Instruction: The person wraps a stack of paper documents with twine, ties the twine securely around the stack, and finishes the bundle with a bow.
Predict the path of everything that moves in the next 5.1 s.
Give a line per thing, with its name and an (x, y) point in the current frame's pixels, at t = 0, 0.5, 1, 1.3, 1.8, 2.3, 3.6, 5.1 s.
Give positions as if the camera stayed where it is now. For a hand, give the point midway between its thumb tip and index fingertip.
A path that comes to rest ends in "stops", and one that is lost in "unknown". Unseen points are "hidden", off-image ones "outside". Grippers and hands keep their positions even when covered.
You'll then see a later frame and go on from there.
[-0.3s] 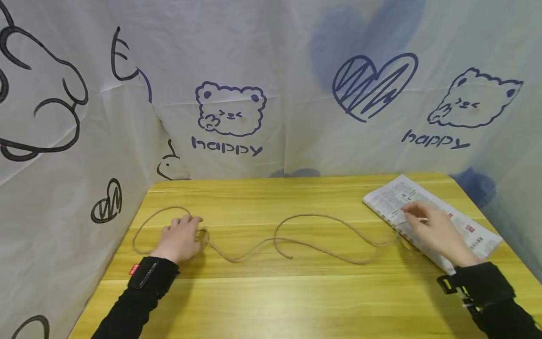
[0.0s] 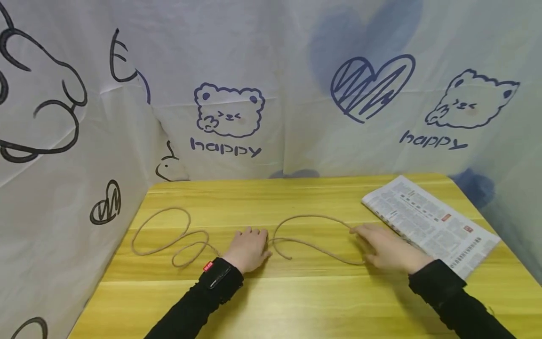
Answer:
tan twine: (273, 240) (271, 235) (292, 206) (292, 243) (290, 245) (292, 249) (294, 250) (304, 239)
left hand: (265, 242) (217, 224) (173, 211) (195, 202) (200, 191) (206, 204) (180, 246) (279, 227)
right hand: (352, 239) (379, 249) (434, 205) (387, 217) (353, 267) (346, 238) (383, 278) unknown

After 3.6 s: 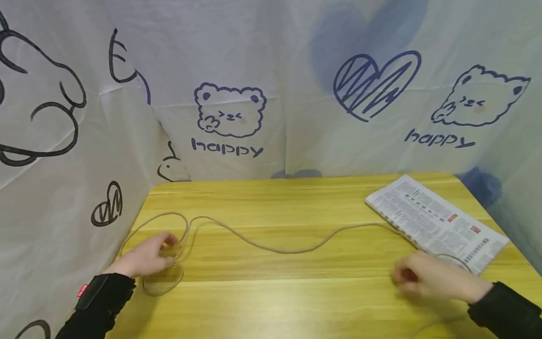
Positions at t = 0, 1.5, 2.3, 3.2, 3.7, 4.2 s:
tan twine: (296, 251) (307, 240) stops
stack of folded newspapers: (435, 225) hidden (443, 218) (352, 213) (311, 211) (311, 247)
left hand: (182, 247) (282, 229) (286, 229) (318, 199) (280, 182) (276, 201)

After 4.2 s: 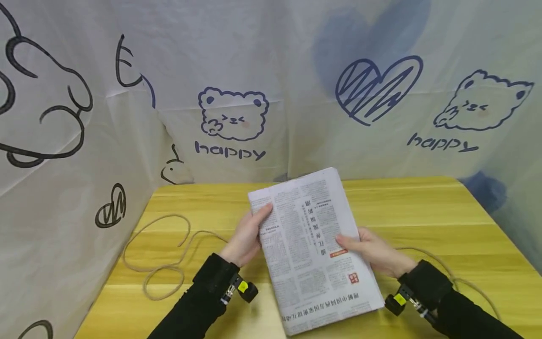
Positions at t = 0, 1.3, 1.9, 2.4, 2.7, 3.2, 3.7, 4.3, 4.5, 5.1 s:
tan twine: (212, 234) (212, 234) (344, 253) (348, 255) (348, 255) (347, 256) (350, 256) (324, 265) (323, 265) (351, 252)
stack of folded newspapers: (313, 250) (300, 256) (306, 261) stops
left hand: (278, 203) (264, 249) (255, 251) (185, 242) (143, 240) (216, 179) unknown

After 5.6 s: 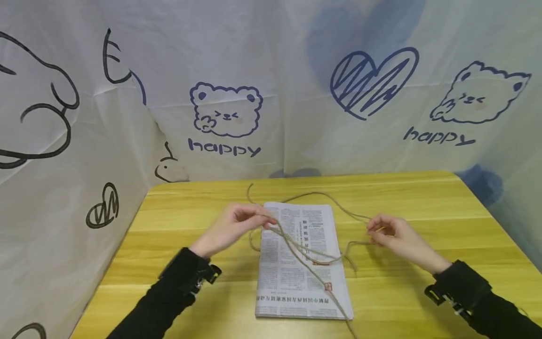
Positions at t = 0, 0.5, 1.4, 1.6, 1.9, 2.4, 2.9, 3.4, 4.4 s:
tan twine: (309, 256) (307, 256) (307, 257) (307, 256) (305, 249) (305, 244) (305, 250) (297, 243) (297, 243)
left hand: (269, 219) (187, 222) (284, 287) (274, 275) (209, 209) unknown
right hand: (362, 228) (371, 233) (353, 252) (358, 249) (375, 239) (396, 236) (345, 259) (377, 255) (339, 270)

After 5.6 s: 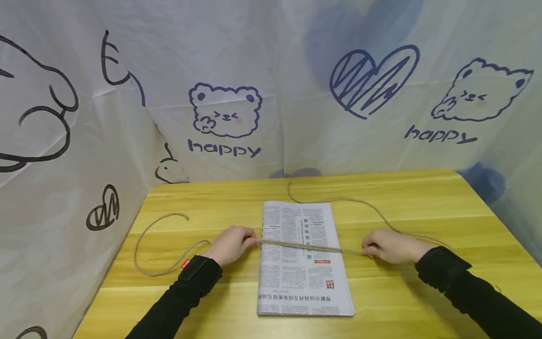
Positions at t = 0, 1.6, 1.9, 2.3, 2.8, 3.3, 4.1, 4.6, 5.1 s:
tan twine: (303, 247) (297, 247) (300, 256) (300, 256) (302, 254) (309, 254) (311, 254) (304, 242) (308, 242)
stack of folded newspapers: (303, 256) (303, 256) (303, 256) (301, 258) (303, 257) (314, 257) stops
left hand: (257, 240) (290, 179) (292, 177) (279, 202) (266, 208) (256, 275) (252, 216) (209, 233) (220, 237)

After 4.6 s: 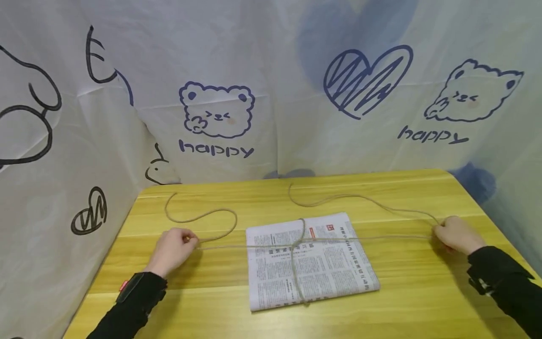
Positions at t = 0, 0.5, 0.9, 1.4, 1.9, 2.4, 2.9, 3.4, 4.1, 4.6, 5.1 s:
tan twine: (298, 244) (302, 244) (302, 244) (301, 253) (306, 259) (304, 265) (302, 258) stops
stack of folded newspapers: (308, 260) (308, 260) (308, 260) (308, 260) (308, 260) (305, 270) (305, 265) stops
left hand: (201, 235) (212, 239) (279, 256) (283, 262) (251, 261) (232, 263) (245, 264) (221, 248) (178, 249) (186, 281) (233, 259)

